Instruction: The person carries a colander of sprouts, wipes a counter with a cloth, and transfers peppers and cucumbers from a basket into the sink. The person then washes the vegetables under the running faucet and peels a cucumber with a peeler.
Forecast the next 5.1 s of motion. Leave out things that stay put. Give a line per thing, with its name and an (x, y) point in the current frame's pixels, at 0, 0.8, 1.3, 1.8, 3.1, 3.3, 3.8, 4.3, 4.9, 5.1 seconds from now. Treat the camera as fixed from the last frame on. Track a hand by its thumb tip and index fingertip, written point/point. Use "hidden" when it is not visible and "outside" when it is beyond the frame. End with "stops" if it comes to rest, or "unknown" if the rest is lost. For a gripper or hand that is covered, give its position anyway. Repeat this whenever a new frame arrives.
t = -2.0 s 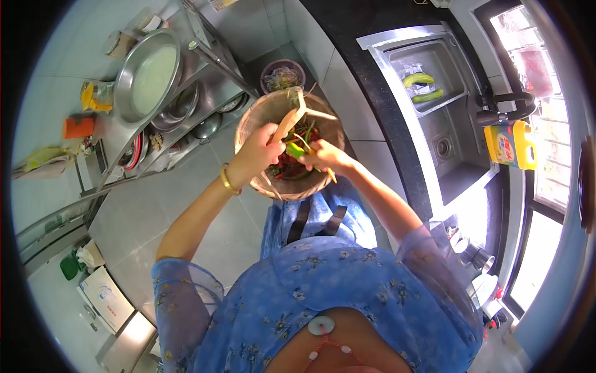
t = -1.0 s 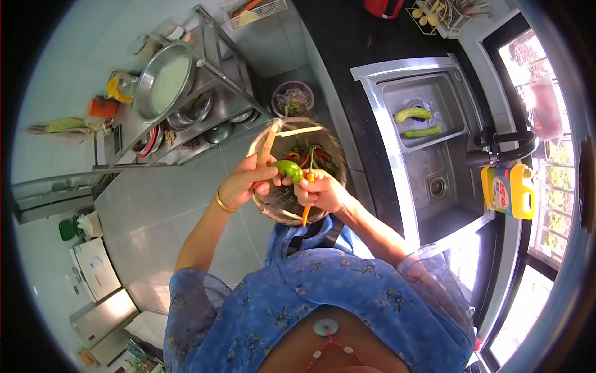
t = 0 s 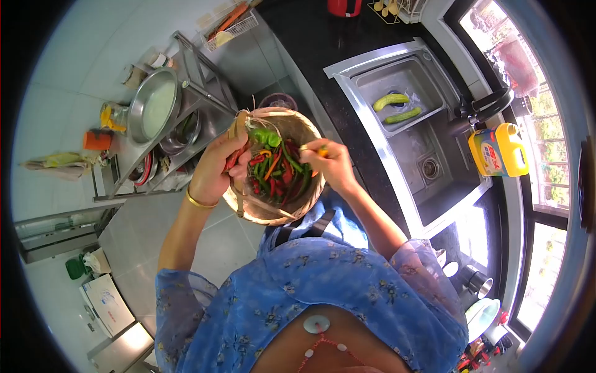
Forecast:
woven basket of chili peppers: (275, 167) (267, 180) (261, 186) (252, 193) (208, 199) (193, 201) (192, 201) (209, 205) (221, 202) (228, 195)
short green pepper: (265, 137) (291, 153) (283, 163) (270, 163) (379, 91) stops
thin orange chili pepper: (321, 153) (309, 150) (308, 158) (289, 157) (408, 92) stops
small red chili pepper: (236, 157) (242, 193) (233, 196) (223, 201) hidden hidden hidden hidden hidden hidden
bunch of long green peppers: hidden hidden hidden hidden hidden hidden hidden (229, 196) (169, 211) (166, 217)
left hand: (243, 134)/(247, 144) (252, 171)/(266, 161) (247, 181)/(260, 165) (236, 184)/(246, 174) (198, 217)/(223, 179) (190, 219)/(216, 182) (202, 220)/(218, 193) (214, 195)/(223, 177) (229, 194)/(228, 161) (220, 183)/(220, 167)
right hand: (305, 154)/(304, 152) (305, 132)/(284, 134) (312, 145)/(308, 162) (304, 170)/(305, 149) (292, 171)/(295, 168) (287, 165)/(290, 161) (300, 200)/(298, 197) (265, 187)/(260, 184) (228, 203)/(230, 186) (221, 211)/(223, 190)

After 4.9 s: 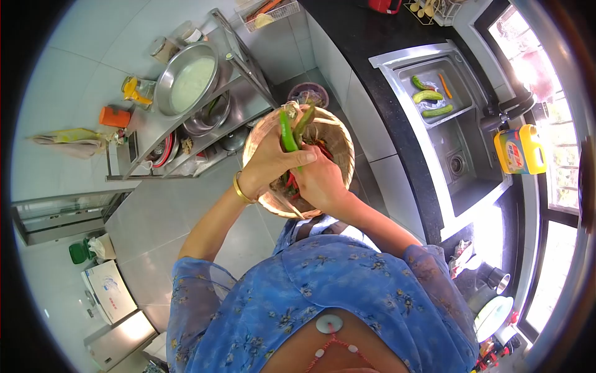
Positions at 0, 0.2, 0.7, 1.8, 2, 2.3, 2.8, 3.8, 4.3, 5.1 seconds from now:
woven basket of chili peppers: (299, 162) (299, 159) (295, 151) (299, 151) (301, 152) (300, 157) (299, 158) (335, 176) (326, 208) (271, 242)
bunch of long green peppers: (292, 140) (277, 151) (277, 160) (286, 151) (293, 150) (285, 139) (300, 146) (445, 108) (445, 108) hidden
large bright green pepper: hidden hidden hidden hidden hidden hidden hidden hidden (363, 206) (271, 246)
left hand: (315, 151)/(307, 119) (293, 144)/(289, 128) (267, 128)/(273, 130) (269, 128)/(277, 131) (270, 125)/(280, 128) (262, 120)/(270, 120) (301, 125)/(306, 131) (384, 182)/(364, 155) (336, 270)/(323, 230) (256, 260)/(253, 253)
right hand: (293, 170)/(298, 151) (286, 178)/(288, 155) (315, 170)/(309, 185) (314, 167)/(313, 186) (332, 158)/(327, 181) (318, 157)/(318, 145) (318, 171)/(320, 140) (345, 162)/(346, 155) (357, 209)/(356, 195) (276, 255)/(278, 255)

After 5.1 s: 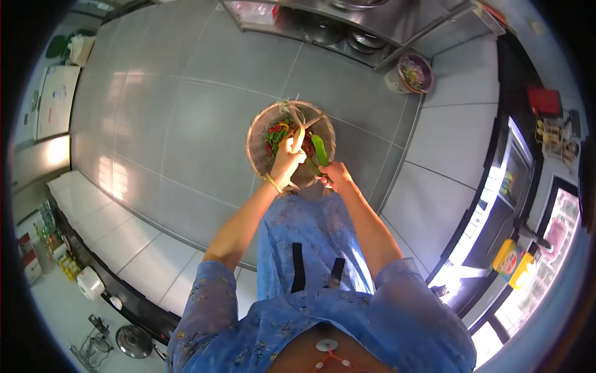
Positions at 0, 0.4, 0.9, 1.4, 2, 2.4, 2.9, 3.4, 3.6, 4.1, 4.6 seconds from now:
woven basket of chili peppers: (291, 145) (274, 138) stops
large bright green pepper: (320, 152) (315, 149) (277, 149) (264, 157) (237, 169) (240, 161) (271, 172) (295, 161) (304, 167) (301, 183) (308, 187)
dark green pepper with red tip: (312, 159) (304, 154) (261, 148) (257, 161) (238, 178) (244, 170) (268, 173) (289, 161) (298, 166) (287, 176) (294, 182)
left hand: (306, 156)/(303, 143) (271, 142)/(264, 134) (269, 141)/(273, 135) (258, 150)/(263, 145) (240, 165)/(237, 154) (246, 159)/(243, 149) (281, 174)/(281, 162) (303, 168)/(299, 162) (312, 172)/(308, 164) (305, 172)/(299, 163) (309, 176)/(308, 172)
right hand: (320, 168)/(320, 169) (313, 165)/(314, 166) (303, 156)/(305, 151) (284, 180)/(286, 188) (274, 203)/(271, 212) (285, 198)/(278, 202) (280, 144)/(282, 140) (312, 136)/(312, 138) (324, 134)/(317, 143) (430, 82)/(426, 82) (394, 107)/(392, 107)

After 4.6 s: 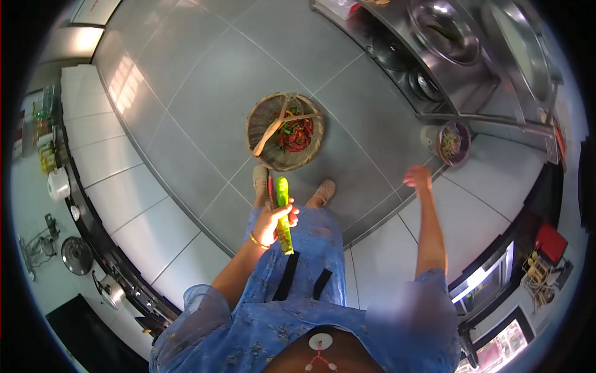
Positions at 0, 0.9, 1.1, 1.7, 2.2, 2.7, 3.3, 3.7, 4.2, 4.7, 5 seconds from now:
large bright green pepper: (283, 215) (224, 133) (228, 127) (228, 105) (241, 104) (229, 104) (226, 107) (269, 139) (277, 144) (269, 144) (293, 141)
dark green pepper with red tip: (272, 204) (230, 158) (232, 151) (241, 123) (255, 116) (232, 128) (225, 130) (273, 164) (283, 168) (277, 161) (294, 153)
thick red pepper: hidden hidden hidden hidden hidden (269, 114) (285, 134) (292, 157) (294, 174) (280, 171) (296, 165)
left hand: (290, 206)/(292, 200) (234, 152)/(240, 152) (236, 146)/(241, 146) (249, 122)/(251, 121) (263, 118)/(262, 116) (239, 122)/(241, 122) (233, 130)/(235, 129) (280, 171)/(280, 158) (278, 171)/(282, 163) (272, 170)/(271, 160) (288, 163)/(285, 154)
right hand: (414, 168)/(411, 167) (288, 137)/(289, 138) (293, 138)/(294, 139) (269, 136)/(268, 139) (265, 131)/(263, 135) (275, 118)/(274, 114) (281, 137)/(284, 137) (284, 160)/(283, 160) (293, 172)/(299, 179) (282, 173)/(283, 179) (303, 165)/(299, 174)

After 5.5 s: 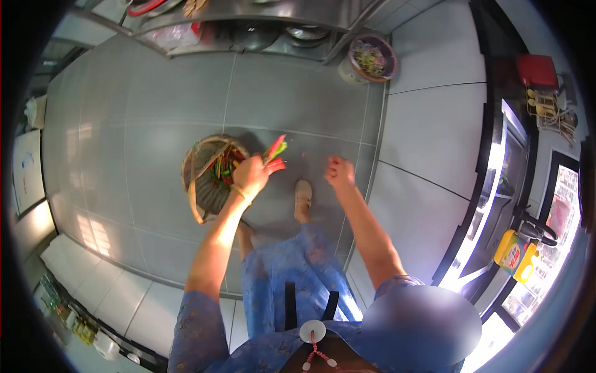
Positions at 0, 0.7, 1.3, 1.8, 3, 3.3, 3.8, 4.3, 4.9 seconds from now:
large bright green pepper: (270, 157) (316, 143) (461, 178) (508, 144) stops
dark green pepper with red tip: (268, 156) (322, 133) (502, 188) hidden hidden hidden (519, 199) (478, 196) (515, 216)
thick red pepper: (275, 166) (321, 134) (460, 157) (507, 167) (405, 137) (428, 114) (510, 139) stops
left hand: (276, 168)/(265, 167) (352, 139)/(346, 132) (469, 174)/(467, 160) (469, 189)/(469, 179) (490, 148)/(485, 158) (507, 129)/(501, 137) (510, 170)/(505, 168) (378, 194)/(376, 193) (348, 222)/(341, 218)
right hand: (333, 158)/(331, 163) (390, 128)/(377, 118) (510, 175)/(507, 166) (527, 172)/(523, 174) (489, 217)/(481, 219) (462, 235)/(451, 239) (502, 240)/(493, 234) (482, 199)/(482, 198) (517, 214)/(513, 214)

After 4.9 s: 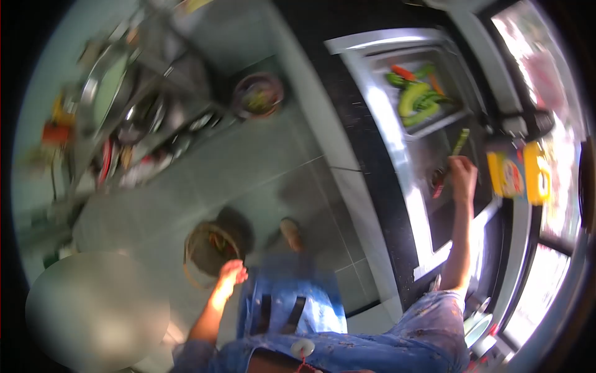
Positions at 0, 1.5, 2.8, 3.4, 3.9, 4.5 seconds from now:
left hand: (240, 266)/(241, 263) (244, 295)/(247, 293) (221, 275)/(222, 273) (214, 273)/(215, 271) (212, 268)/(211, 266) (219, 272)/(220, 267)
right hand: (453, 157)/(450, 159) (231, 261)/(232, 258) (227, 278)/(225, 274) (212, 267)/(213, 266) (214, 265)/(215, 263) (223, 271)/(224, 269)

